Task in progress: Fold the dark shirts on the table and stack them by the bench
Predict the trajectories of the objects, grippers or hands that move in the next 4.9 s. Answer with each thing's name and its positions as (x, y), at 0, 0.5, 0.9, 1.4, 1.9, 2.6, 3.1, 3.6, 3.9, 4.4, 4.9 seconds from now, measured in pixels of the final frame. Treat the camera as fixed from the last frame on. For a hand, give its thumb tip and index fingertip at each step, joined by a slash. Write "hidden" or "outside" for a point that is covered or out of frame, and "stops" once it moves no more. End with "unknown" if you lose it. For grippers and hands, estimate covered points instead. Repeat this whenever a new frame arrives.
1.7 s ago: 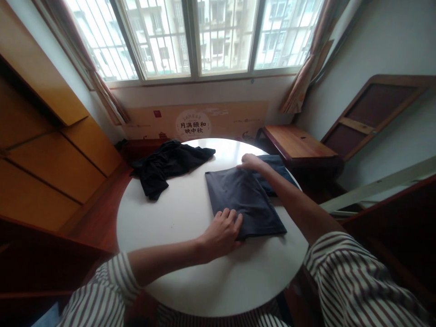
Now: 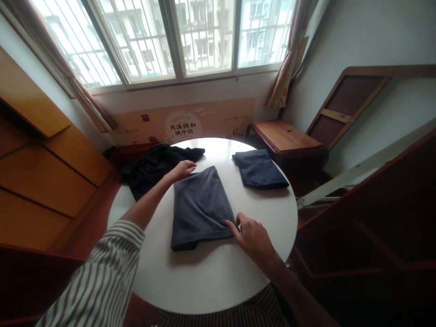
gray shirt: (200, 208) (203, 209) (205, 211) (205, 211) (202, 208) (199, 209) (197, 213) (206, 193) (206, 190) (208, 193) (202, 174)
left hand: (196, 170)/(196, 169) (217, 168)/(213, 170) (207, 177)/(209, 175) (205, 197)/(203, 186) (182, 187)/(176, 178) (187, 199)/(180, 183) (182, 216)/(177, 192) (192, 186)/(182, 179) (192, 187)/(183, 179) (194, 189)/(194, 181) (183, 190)/(193, 181)
right hand: (228, 222)/(235, 227) (236, 226)/(236, 233) (215, 186)/(208, 184) (205, 176)/(202, 167) (218, 188)/(225, 176) (211, 189)/(212, 184) (218, 194)/(222, 170) (219, 181)/(227, 164) (222, 182)/(227, 164) (221, 185)/(223, 176) (236, 185)/(230, 189)

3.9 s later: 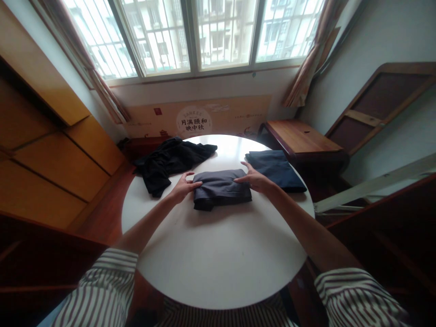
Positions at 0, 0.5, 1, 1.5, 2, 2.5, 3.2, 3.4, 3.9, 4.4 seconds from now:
gray shirt: (221, 188) (222, 191) (220, 172) (222, 201) (220, 197) (219, 200) (230, 193) (231, 193) (267, 160) (275, 169)
left hand: (203, 184)/(194, 174) (206, 186)/(206, 178) (196, 186)/(206, 178) (203, 189)/(201, 186) (193, 184)/(196, 185) (219, 195)/(213, 189) (222, 184)/(222, 177) (221, 185)/(219, 182) (255, 171)/(255, 174) (271, 177)/(258, 169)
right hand: (234, 181)/(240, 162) (234, 184)/(235, 175) (250, 185)/(244, 189) (236, 187)/(239, 185) (241, 178)/(240, 180) (240, 212)/(250, 219) (234, 191)/(229, 185) (237, 191)/(234, 180) (270, 156)/(263, 158) (276, 154)/(278, 150)

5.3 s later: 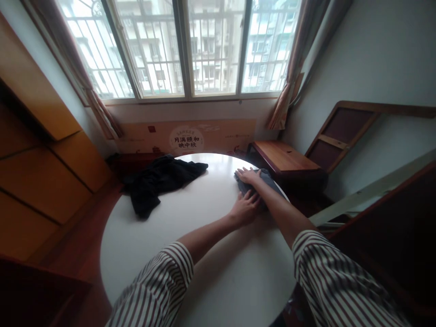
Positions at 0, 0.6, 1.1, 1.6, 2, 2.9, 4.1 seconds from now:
black polo shirt with striped sleeve: (161, 178) (166, 179) (170, 179) (210, 225) (220, 229) (220, 233) (211, 214)
right hand: (236, 172)/(237, 170) (215, 197)/(217, 201) (211, 198)/(212, 202) (219, 220)/(216, 224) (211, 217)/(207, 196) (207, 204)/(209, 200) (243, 185)/(240, 180)

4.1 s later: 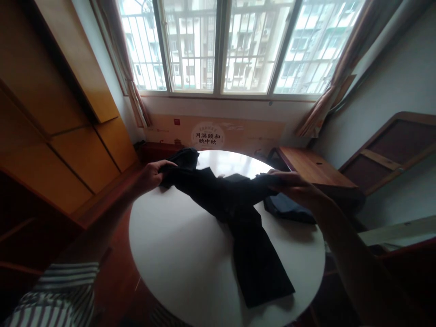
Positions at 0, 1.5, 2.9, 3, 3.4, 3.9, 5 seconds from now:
black polo shirt with striped sleeve: (235, 209) (230, 209) (219, 209) (220, 208) (219, 210) (219, 218) (219, 222)
left hand: (171, 172)/(177, 167) (215, 185)/(211, 196) (198, 202)/(200, 197) (198, 209)/(199, 197) (206, 222)/(207, 216) (162, 224)/(164, 216) (167, 156)/(164, 158)
right hand: (271, 187)/(267, 182) (232, 220)/(236, 218) (231, 224)/(228, 226) (235, 223)/(230, 222) (236, 230)/(229, 228) (292, 243)/(283, 242) (261, 272)/(271, 277)

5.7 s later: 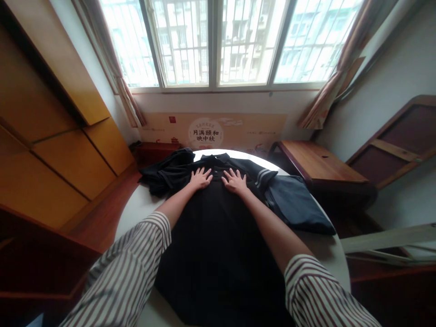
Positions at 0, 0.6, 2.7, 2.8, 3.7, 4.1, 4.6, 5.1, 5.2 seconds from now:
black polo shirt with striped sleeve: (218, 236) (218, 236) hidden hidden (223, 229) stops
left hand: (212, 177)/(210, 170) (211, 175)/(213, 173) (219, 196)/(218, 186) (220, 196)/(218, 186) (220, 196)/(219, 186) (214, 192)/(216, 186) (172, 171)/(160, 175) (180, 161)/(181, 160) (196, 173)/(200, 168)
right hand: (221, 178)/(224, 172) (227, 221)/(227, 218) unknown

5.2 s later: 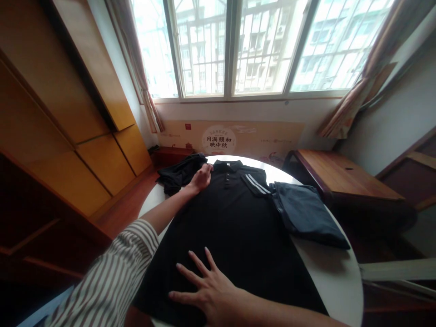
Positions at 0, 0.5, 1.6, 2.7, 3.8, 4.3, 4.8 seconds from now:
black polo shirt with striped sleeve: (228, 232) (228, 231) hidden (230, 229) (227, 247) stops
left hand: (207, 176)/(212, 172) (189, 163)/(190, 164) unknown
right hand: outside/(169, 297) outside/(168, 297) (188, 323)/(170, 295) (193, 246)/(188, 226) (240, 295)/(229, 272) outside outside

